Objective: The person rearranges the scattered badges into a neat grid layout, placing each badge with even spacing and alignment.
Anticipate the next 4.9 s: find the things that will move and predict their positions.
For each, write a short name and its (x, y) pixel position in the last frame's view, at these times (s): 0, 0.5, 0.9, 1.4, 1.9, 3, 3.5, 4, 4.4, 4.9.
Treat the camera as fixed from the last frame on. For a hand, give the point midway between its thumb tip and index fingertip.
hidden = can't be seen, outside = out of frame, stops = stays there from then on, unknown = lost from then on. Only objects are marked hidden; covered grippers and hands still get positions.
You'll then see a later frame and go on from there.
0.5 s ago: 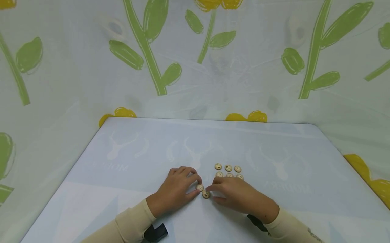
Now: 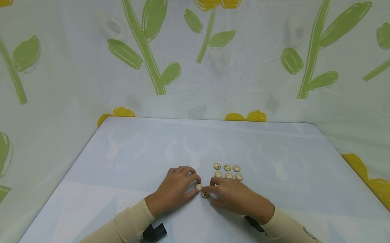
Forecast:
round cream badge with faint markings: (199, 187) (199, 187) (199, 187) (199, 187) (199, 188) (199, 188) (199, 188) (204, 186) (212, 184) (218, 185)
round cream badge with dark spot: (205, 194) (207, 196) (208, 199) (210, 200) (213, 199) (241, 181) (240, 186) stops
left hand: (199, 188) (199, 188) (199, 188) (199, 188) (199, 189) (199, 189) (198, 189) (203, 188) (211, 186) (218, 185)
right hand: (205, 199) (206, 201) (207, 202) (209, 203) (212, 201) (240, 185) (240, 189) (240, 189) (240, 189) (240, 185)

